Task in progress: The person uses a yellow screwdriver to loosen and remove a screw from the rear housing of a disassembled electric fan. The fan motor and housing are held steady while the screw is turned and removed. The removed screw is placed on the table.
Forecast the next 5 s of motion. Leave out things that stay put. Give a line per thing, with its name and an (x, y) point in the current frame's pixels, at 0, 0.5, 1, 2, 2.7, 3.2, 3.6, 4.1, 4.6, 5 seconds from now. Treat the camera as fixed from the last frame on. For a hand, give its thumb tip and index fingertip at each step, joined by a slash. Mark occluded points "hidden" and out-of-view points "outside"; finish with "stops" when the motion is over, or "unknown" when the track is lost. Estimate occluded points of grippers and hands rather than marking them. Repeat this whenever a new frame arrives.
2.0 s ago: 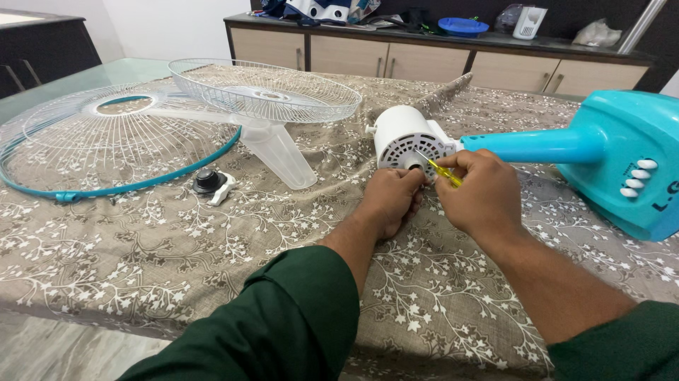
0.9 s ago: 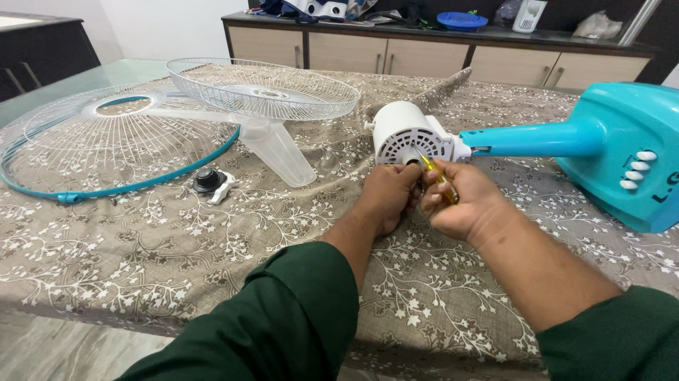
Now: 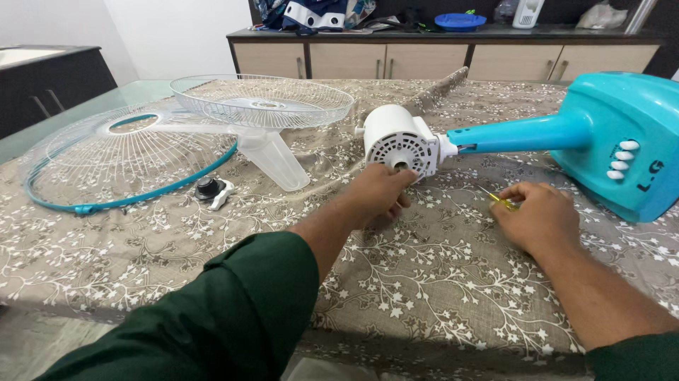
turquoise fan body with white motor housing: (534, 134) (534, 134) (534, 134) (534, 134) (534, 134) (530, 135) (529, 131) (534, 123) (528, 122) (529, 121)
left hand: (413, 175)/(407, 197) (413, 239)/(410, 232) (412, 237)/(411, 239) (289, 204)/(277, 211) (372, 173)/(362, 167) (371, 176)/(364, 176) (372, 179)/(362, 175) (390, 144)/(395, 154) (391, 150)/(398, 143) (392, 151)/(401, 135)
right hand: (492, 206)/(507, 197) (432, 242)/(426, 226) (430, 246)/(427, 237) (443, 226)/(446, 224) (450, 216)/(443, 211) (409, 178)/(401, 194) (414, 148)/(417, 161) (421, 102)/(426, 115) (432, 116)/(409, 124) (428, 136)/(425, 131)

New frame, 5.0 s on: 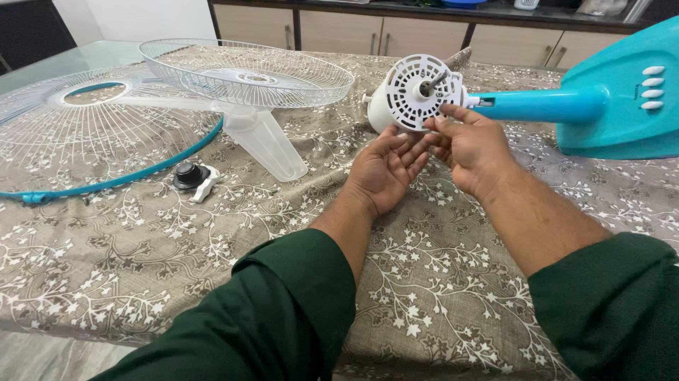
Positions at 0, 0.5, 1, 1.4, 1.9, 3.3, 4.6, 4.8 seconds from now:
turquoise fan body with white motor housing: (557, 106) (557, 104) (558, 105) (557, 106) (556, 107) (535, 109) stops
left hand: (401, 137)/(410, 117) (408, 139)/(405, 117) (410, 141)/(412, 117) (413, 142)/(415, 118) (412, 141)/(415, 122) (418, 129)/(410, 129) (413, 121)/(395, 125) (412, 121)/(394, 128)
right hand: (440, 119)/(437, 114) (452, 109)/(456, 111) (428, 118)/(432, 113) (423, 120)/(427, 116) (420, 126)/(428, 123) (511, 102)/(480, 104) stops

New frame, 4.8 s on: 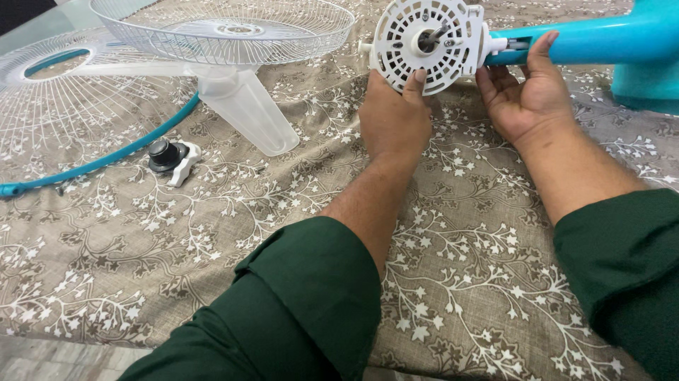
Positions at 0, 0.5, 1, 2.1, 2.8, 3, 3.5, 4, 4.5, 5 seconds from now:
yellow screwdriver: hidden hidden (570, 172) (447, 99) (468, 116) (461, 113) (460, 109) (460, 117) (508, 135) (536, 91)
turquoise fan body with white motor housing: (589, 41) (599, 43) (628, 52) (625, 51) (623, 53) (630, 56) (633, 52) (633, 58) (636, 54) (606, 44)
left hand: (422, 72)/(400, 82) (422, 69)/(389, 64) (420, 77)/(384, 66) (425, 83)/(378, 69) (423, 84)/(389, 67) (424, 84)/(399, 69) (422, 83)/(386, 69) (423, 86)/(386, 69) (438, 82)/(381, 69) (442, 63)/(390, 39)
right hand: (554, 33)/(515, 42) (539, 37)/(509, 52) (537, 165)/(562, 154) (453, 110)/(455, 108) (449, 100)/(459, 107) (454, 96)/(452, 110) (458, 90)/(445, 107) (445, 92)/(437, 93) (547, 94)/(516, 112) (567, 65)/(555, 56)

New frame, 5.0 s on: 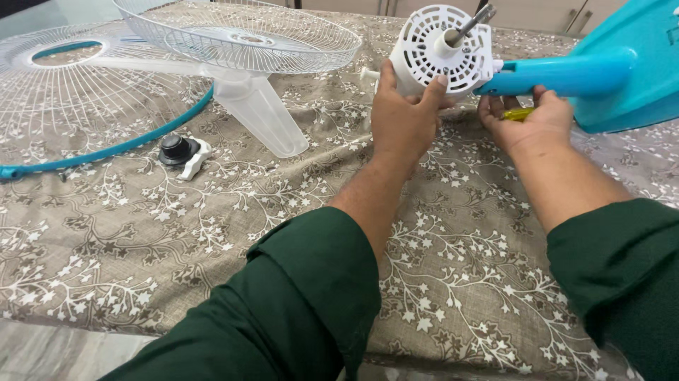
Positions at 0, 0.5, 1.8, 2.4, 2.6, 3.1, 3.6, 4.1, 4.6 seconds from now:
yellow screwdriver: (517, 114) (519, 108) (462, 119) (463, 112) (461, 108) (454, 128) (455, 136) (447, 135) (483, 159)
turquoise fan body with white motor housing: (576, 76) (579, 77) (597, 84) (599, 87) (597, 86) (600, 89) (600, 88) (595, 92) (611, 91)
left hand: (440, 81)/(393, 57) (433, 87)/(403, 73) (372, 79)/(425, 99) (372, 77)/(428, 100) (374, 77)/(434, 97) (377, 78)/(433, 94) (379, 80)/(429, 93) (378, 78)/(431, 91) (362, 94)/(408, 106)
right hand: (544, 93)/(533, 85) (547, 82)/(526, 84) (448, 125)/(459, 111) (450, 121)/(455, 105) (455, 120)/(457, 102) (446, 110)/(440, 123) (442, 107)/(443, 118) (438, 111)/(436, 117) (463, 165)/(483, 160)

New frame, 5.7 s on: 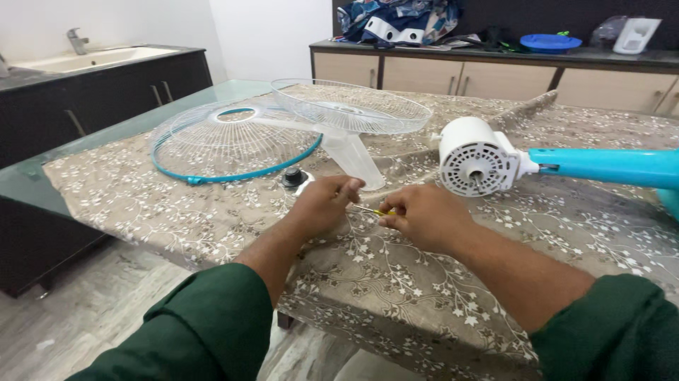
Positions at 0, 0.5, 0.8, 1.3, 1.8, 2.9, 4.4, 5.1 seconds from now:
yellow screwdriver: (381, 213) (300, 182) (299, 193) (303, 196) (302, 195) (311, 197) stops
turquoise fan body with white motor housing: (605, 166) (605, 166) (605, 166) (605, 166) (605, 166) (605, 166) (632, 158) (641, 169)
left hand: (359, 183)/(360, 187) (283, 188)/(280, 196) (287, 202)/(284, 199) (290, 206)/(288, 201) (288, 205)/(278, 198) (433, 208)/(433, 206) (464, 161)/(457, 160) (458, 174)/(455, 178)
right hand: (381, 223)/(386, 211) (356, 195)/(353, 178) (364, 207)/(353, 207) (360, 203)/(363, 200) (358, 193)/(365, 195) (455, 206)/(450, 211) (514, 139)/(497, 158) (497, 169)/(489, 182)

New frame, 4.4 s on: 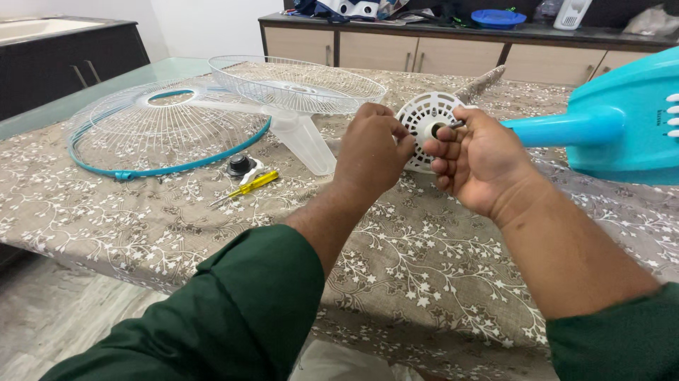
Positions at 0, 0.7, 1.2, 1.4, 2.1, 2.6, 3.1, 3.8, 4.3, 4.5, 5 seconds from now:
yellow screwdriver: (248, 187) (248, 187) (248, 187) (248, 187) (248, 187) (248, 187) (264, 178) (287, 164) (403, 209) (415, 205) (419, 201)
turquoise fan body with white motor housing: (573, 129) (581, 139) (581, 139) (584, 139) (577, 138) (580, 141) (587, 141) stops
left hand: (411, 139)/(404, 138) (406, 153)/(404, 158) (408, 151)/(400, 159) (409, 148)/(377, 138) (404, 157)/(391, 137) (401, 163)/(394, 153) (261, 177)/(251, 167) (273, 171)/(277, 162) (387, 197)/(401, 178) (399, 185)/(397, 183) (414, 177)/(414, 176)
right hand: (460, 113)/(444, 134) (445, 146)/(437, 161) (442, 148)/(436, 164) (442, 150)/(440, 165) (424, 168)/(422, 184) (430, 163)/(434, 177) (322, 215)/(336, 206) (345, 202)/(350, 203) (402, 197)/(384, 207) (410, 193)/(394, 207) (413, 194)/(400, 204)

